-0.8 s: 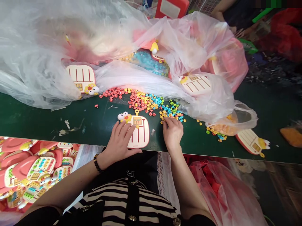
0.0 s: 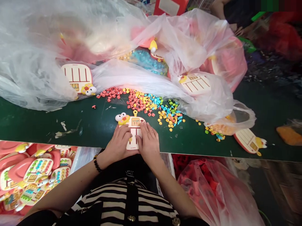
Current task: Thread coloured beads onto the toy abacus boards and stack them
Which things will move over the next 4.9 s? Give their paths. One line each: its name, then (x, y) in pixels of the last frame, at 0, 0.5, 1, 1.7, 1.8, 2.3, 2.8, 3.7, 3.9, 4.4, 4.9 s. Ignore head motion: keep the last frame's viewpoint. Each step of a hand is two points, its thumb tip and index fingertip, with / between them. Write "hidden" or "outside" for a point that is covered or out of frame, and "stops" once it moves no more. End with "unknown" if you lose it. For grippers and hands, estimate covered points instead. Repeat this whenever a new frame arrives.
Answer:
left hand: (139, 149)/(134, 136) (140, 150)/(141, 130) (142, 148)/(138, 129) (138, 148)/(133, 131) (139, 148)/(133, 129) (138, 147)/(138, 131) (136, 143)/(133, 125) (137, 141)/(125, 121) (136, 142)/(132, 123) (142, 147)/(137, 128) (141, 145)/(137, 128)
right hand: (137, 135)/(139, 124) (165, 114)/(162, 112) (139, 126)/(137, 120) (136, 135)/(131, 123) (135, 135)/(129, 122) (164, 113)/(162, 113) (158, 116)/(152, 112) (139, 137)/(137, 124) (138, 137)/(133, 126) (158, 108)/(156, 103) (158, 107)/(155, 102)

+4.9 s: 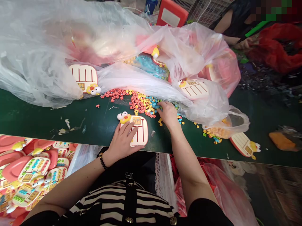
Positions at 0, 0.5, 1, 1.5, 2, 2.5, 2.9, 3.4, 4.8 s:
left hand: (142, 144)/(138, 128) (142, 144)/(138, 128) (142, 144)/(138, 128) (144, 147)/(140, 124) (148, 146)/(143, 125) (146, 145)/(142, 136) (145, 145)/(143, 128) (144, 146)/(144, 134) (142, 144)/(142, 133)
right hand: (159, 109)/(157, 104) (156, 107)/(154, 104) (142, 123)/(139, 118) (156, 112)/(152, 111) (155, 112)/(151, 109) (144, 125)/(138, 125) (150, 115)/(147, 113) (150, 115)/(149, 114) (144, 129)/(140, 124)

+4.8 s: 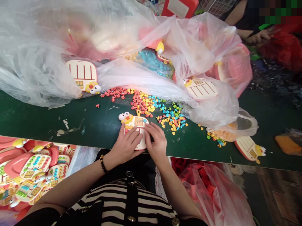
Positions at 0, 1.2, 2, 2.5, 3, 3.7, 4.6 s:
right hand: (146, 131)/(141, 125) (149, 119)/(144, 117) (154, 126)/(152, 119) (164, 113)/(161, 108) (163, 110)/(158, 107) (160, 108)/(158, 107) (156, 109)/(154, 107)

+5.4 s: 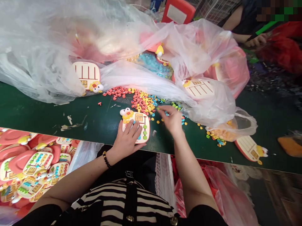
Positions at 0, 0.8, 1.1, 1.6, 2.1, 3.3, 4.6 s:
duck abacus board: (136, 127) (135, 127) (136, 127) (136, 126) (136, 127) (13, 166) hidden
small green bead: hidden (157, 121) (154, 119) (146, 116) (145, 116) hidden hidden
left hand: (145, 143)/(142, 128) (144, 142)/(142, 127) (145, 142)/(142, 127) (145, 143)/(143, 128) (145, 142)/(144, 128) (40, 148)/(6, 141) (118, 51)/(112, 45)
right hand: (159, 109)/(156, 108) (159, 120)/(156, 120) (155, 117)/(154, 116) (148, 116)/(146, 115) (147, 117)/(142, 114) (165, 139)/(161, 130) (164, 140)/(161, 132)

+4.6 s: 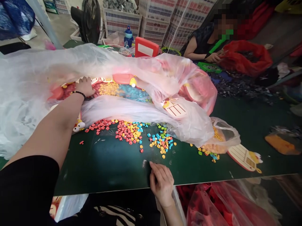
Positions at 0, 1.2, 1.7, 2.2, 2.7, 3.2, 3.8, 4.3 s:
duck abacus board: (91, 81) (119, 178) (121, 166) stops
small red bead: (142, 151) (136, 160) (136, 151) (132, 152) (133, 153) (135, 161) hidden hidden
left hand: (97, 86)/(91, 81) (128, 208)/(128, 186) (127, 188)/(128, 174) (130, 188)/(131, 173) (131, 190)/(131, 175) (130, 189)/(131, 174) (140, 188)/(137, 162) (131, 189)/(121, 161)
right hand: (154, 170)/(148, 162) (140, 154)/(137, 153) (137, 153)/(133, 151) (132, 159)/(129, 153) (136, 156)/(131, 156) (159, 145)/(156, 141) (151, 142)/(148, 139) (131, 161)/(127, 152)

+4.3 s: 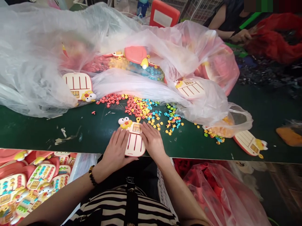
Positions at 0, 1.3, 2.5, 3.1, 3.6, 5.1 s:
left hand: (139, 156)/(131, 132) (137, 153)/(132, 136) (136, 152)/(132, 130) (135, 154)/(126, 130) (131, 149)/(126, 136) (139, 150)/(133, 130)
right hand: (141, 134)/(137, 126) (142, 125)/(135, 124) (143, 118)/(139, 118) (140, 123)/(137, 120) (129, 141)/(125, 130) (140, 128)/(135, 123)

